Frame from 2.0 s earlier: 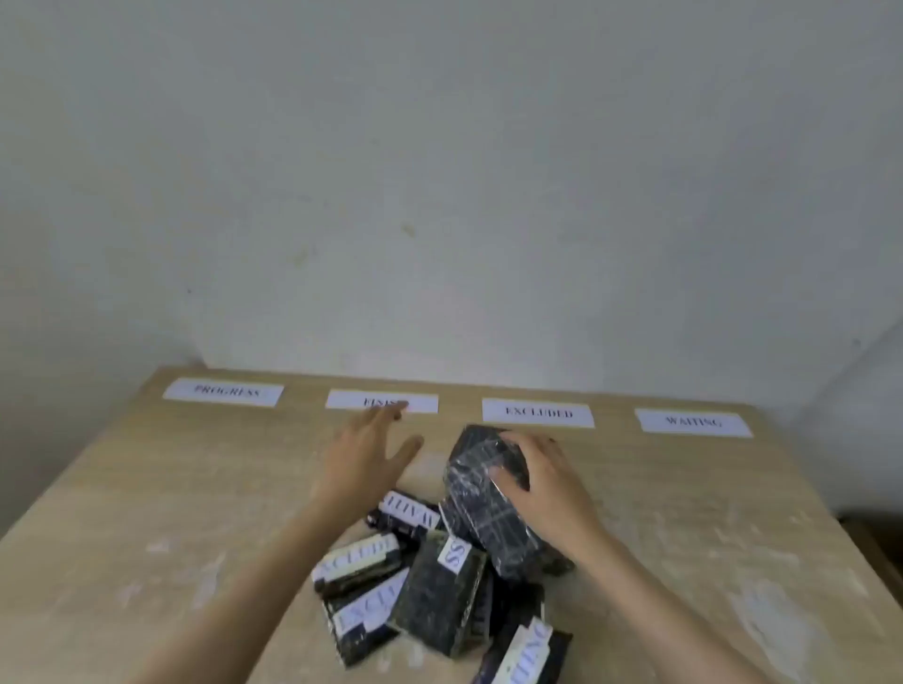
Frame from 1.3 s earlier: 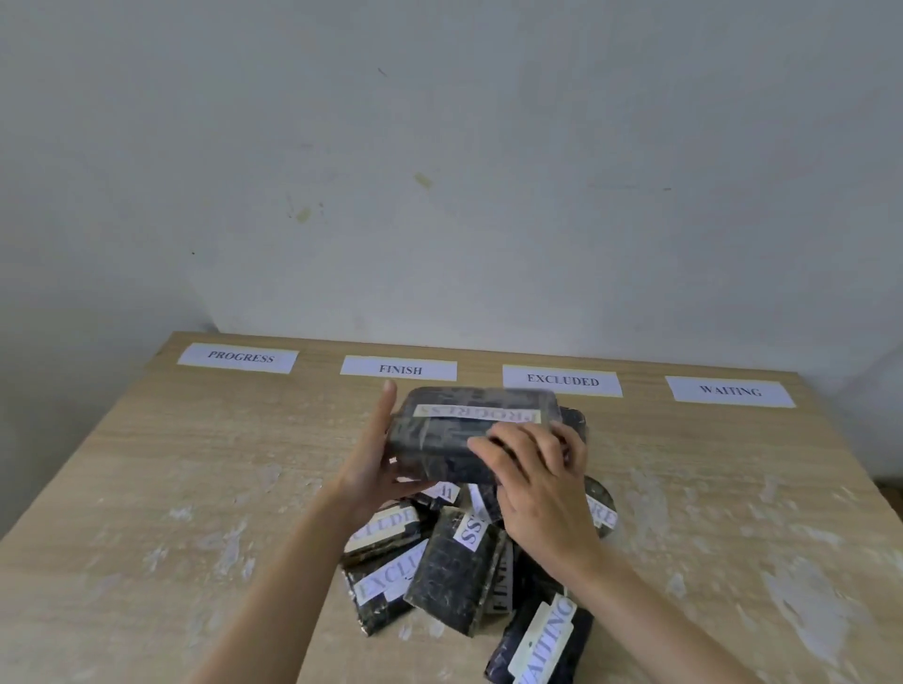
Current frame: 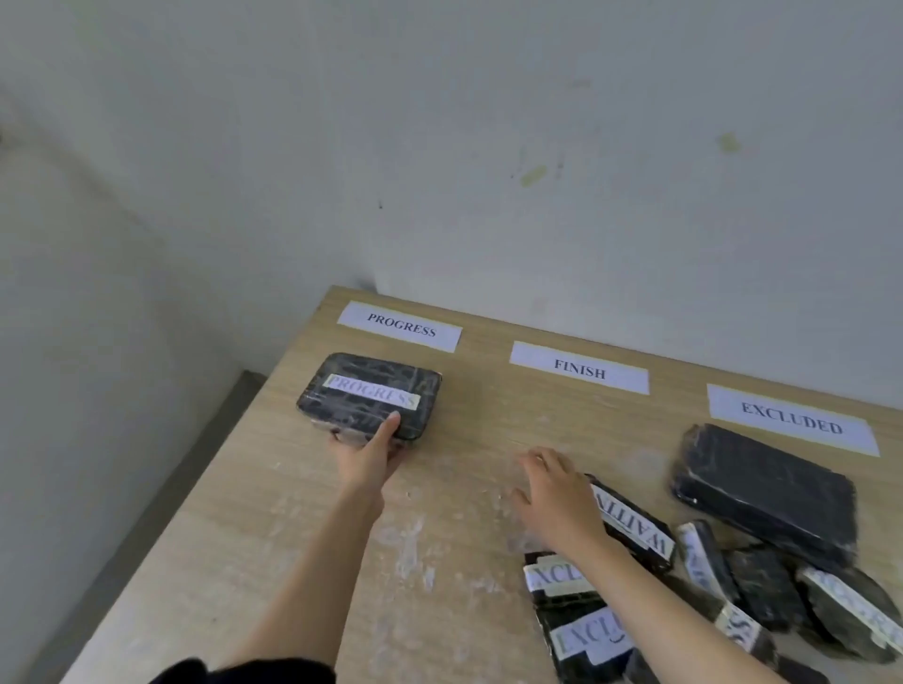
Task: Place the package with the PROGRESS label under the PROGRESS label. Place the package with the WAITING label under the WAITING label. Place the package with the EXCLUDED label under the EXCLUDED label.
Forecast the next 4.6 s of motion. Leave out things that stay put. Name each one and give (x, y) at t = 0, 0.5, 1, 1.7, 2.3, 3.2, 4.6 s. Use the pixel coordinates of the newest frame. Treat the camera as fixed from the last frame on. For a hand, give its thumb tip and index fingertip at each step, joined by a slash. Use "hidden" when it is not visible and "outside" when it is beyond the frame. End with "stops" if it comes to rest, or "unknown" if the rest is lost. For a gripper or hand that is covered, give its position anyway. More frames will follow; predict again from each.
large black PROGRESS box: (370, 396) (373, 371) stops
oblong black WAITING package: (629, 523) (605, 504) (609, 460) outside outside outside outside
large black EXCLUDED box: (766, 492) (766, 492) (766, 492) (766, 492) (790, 498) (869, 482) (798, 489)
left hand: (400, 419)/(354, 420) (400, 381)/(350, 415) (596, 493)/(576, 468) (867, 533)/(809, 471) (862, 507)/(764, 452) (855, 430)/(792, 421) (715, 545)/(688, 529)
right hand: (510, 480)/(517, 448) (566, 494)/(587, 467) (632, 434)/(637, 445) outside outside outside (882, 518)/outside

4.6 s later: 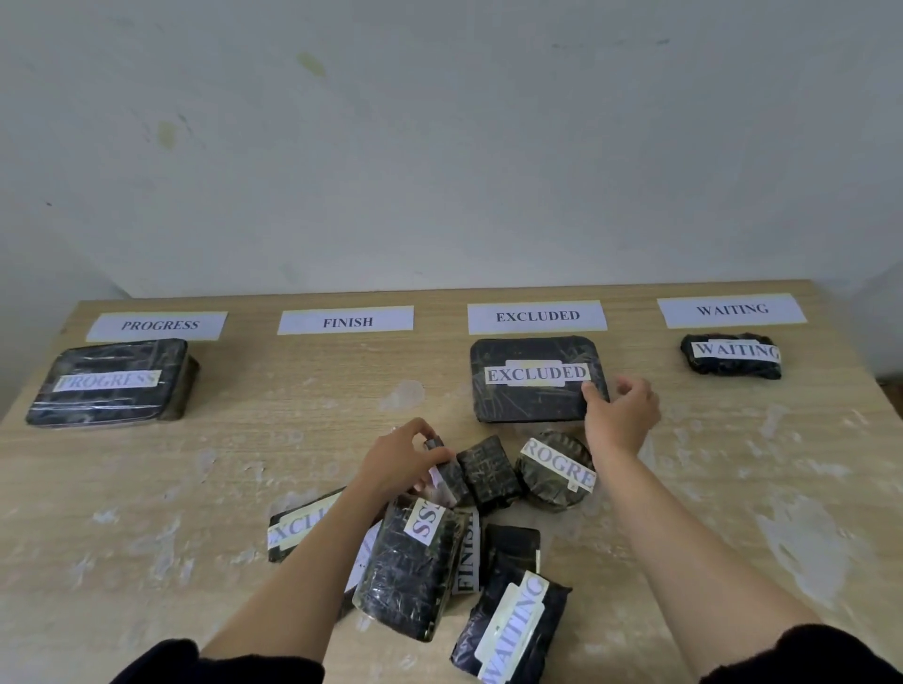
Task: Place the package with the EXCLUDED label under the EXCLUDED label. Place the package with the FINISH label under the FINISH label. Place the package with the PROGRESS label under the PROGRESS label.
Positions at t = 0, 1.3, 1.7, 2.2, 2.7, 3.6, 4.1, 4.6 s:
tiny FINISH package: (444, 474) (336, 351) stops
slim package with yellowish EXCLUDED label: (303, 523) (303, 523) (303, 523) (343, 480) (630, 404) (536, 402) (552, 399) (552, 399)
short round PROGRESS package: (556, 468) (556, 468) (556, 468) (556, 468) (557, 471) (443, 400) (463, 407) (498, 387)
left hand: (450, 450)/(436, 443) (312, 436)/(303, 397) (294, 490)/(291, 471) (325, 468)/(311, 463) (548, 457)/(518, 416) (471, 413)/(424, 374) (493, 444)/(425, 353) (449, 424)/(425, 404)
right hand: (589, 382)/(614, 381) (363, 367)/(354, 357) (306, 486)/(337, 458) (352, 509)/(355, 456) (636, 421)/(646, 405) (562, 393)/(554, 383) (476, 391)/(478, 373) (515, 374)/(526, 361)

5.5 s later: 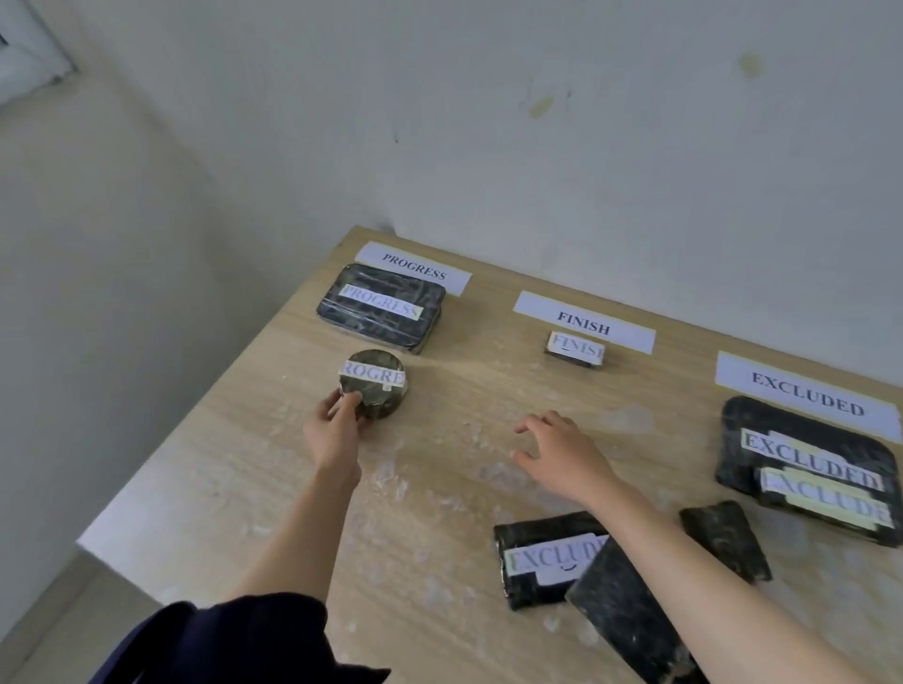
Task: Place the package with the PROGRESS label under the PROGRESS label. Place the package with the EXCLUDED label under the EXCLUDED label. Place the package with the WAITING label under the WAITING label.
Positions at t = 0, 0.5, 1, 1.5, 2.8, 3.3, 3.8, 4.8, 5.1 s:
short round PROGRESS package: (372, 382) (358, 369) stops
flat black EXCLUDED package: (552, 558) (551, 565) (544, 485) (709, 463) (804, 570) stops
tall cylindrical PROGRESS package: (635, 613) (635, 613) (635, 613) (618, 574) (615, 486) (694, 460) (591, 435) (302, 408) (302, 408)
small black WAITING package: (727, 539) (727, 539) (727, 539) (727, 539) (727, 539) (727, 539) (727, 539) (727, 539) (677, 527)
left hand: (359, 398)/(348, 393) (465, 442)/(442, 422) (530, 500)/(499, 464) (657, 543)/(601, 476) (655, 469)/(612, 441) (770, 477)/(676, 414) (603, 422)/(585, 404) (359, 413)/(294, 399) (543, 473)/(530, 450)
right hand: (509, 444)/(514, 422) (548, 527)/(555, 484) (601, 502)/(616, 456) (735, 451)/(746, 439) (850, 598)/(891, 624) (790, 483)/(733, 456) (636, 417)/(617, 412) (532, 487)/(530, 449) (634, 519)/(673, 468)

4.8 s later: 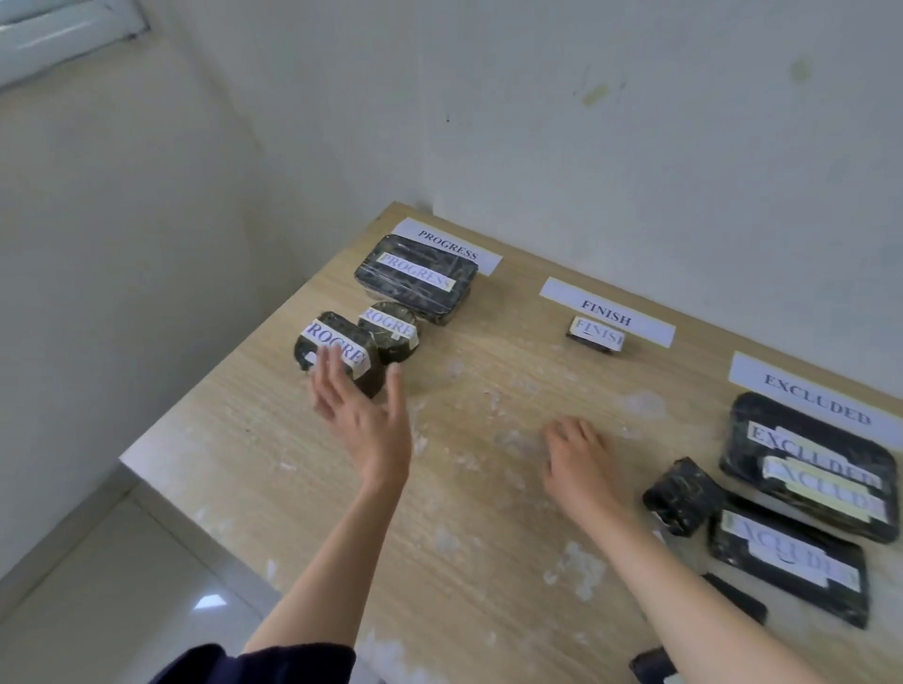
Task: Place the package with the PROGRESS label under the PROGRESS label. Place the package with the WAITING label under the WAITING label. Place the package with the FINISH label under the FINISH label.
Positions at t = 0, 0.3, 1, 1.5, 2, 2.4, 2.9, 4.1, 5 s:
small black WAITING package: (683, 496) (677, 498) (668, 477) (715, 464) outside outside outside outside outside
small square FINISH package: (736, 598) (736, 598) (736, 598) (736, 598) (740, 610) (738, 552) (774, 482) (595, 389) (587, 370)
narrow FINISH package: (659, 581) (659, 581) (659, 581) (659, 581) (659, 581) (659, 581) (659, 581) (659, 581) (637, 518)
left hand: (393, 362)/(333, 344) (556, 437)/(545, 417) (666, 491)/(642, 448) (651, 438)/(643, 429) (775, 635)/(710, 553) (759, 528)/(718, 524) (759, 459)/(756, 474) (573, 469)/(557, 413) (616, 533)/(612, 500)
right hand: (542, 455)/(543, 420) (636, 492)/(678, 449) (655, 520)/(696, 466) (733, 467)/(721, 468) outside outside outside (600, 380)/(618, 382) (669, 454)/(666, 454)

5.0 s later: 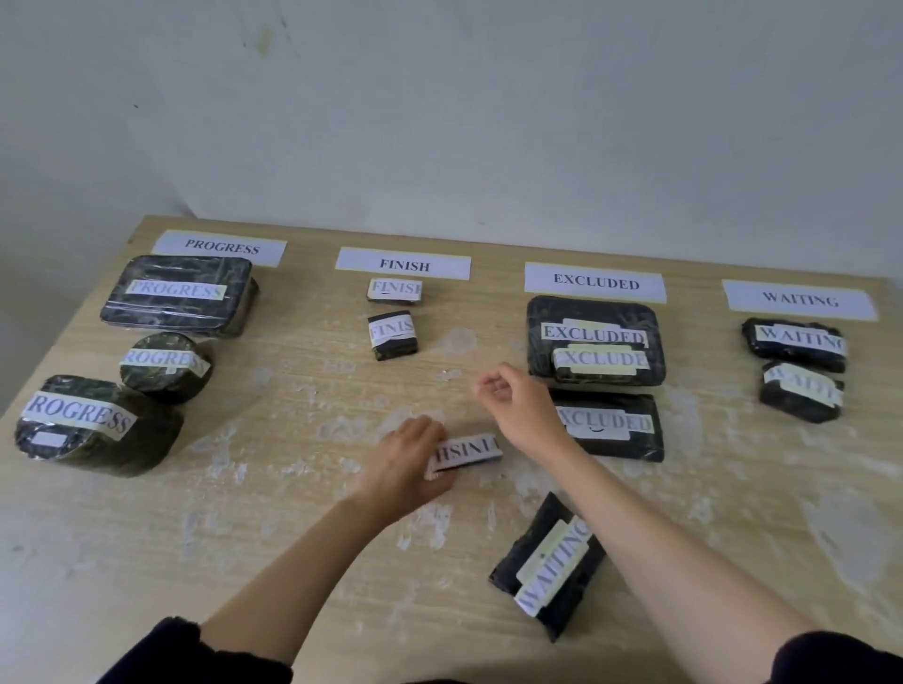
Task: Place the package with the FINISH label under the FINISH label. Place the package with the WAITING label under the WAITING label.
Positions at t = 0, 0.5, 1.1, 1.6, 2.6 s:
narrow FINISH package: (466, 453) (425, 416) (380, 363) stops
flat black WAITING pouch: (550, 564) (550, 564) (550, 564) (553, 566) (792, 464)
left hand: (455, 473)/(444, 445) (418, 435)/(408, 407) (374, 387)/(352, 348) (509, 523)/(495, 526) (629, 493)/(615, 432)
right hand: (473, 383)/(475, 383) (469, 427)/(466, 404) (486, 494)/(483, 477) (566, 585)/(535, 508) (832, 475)/(847, 478)

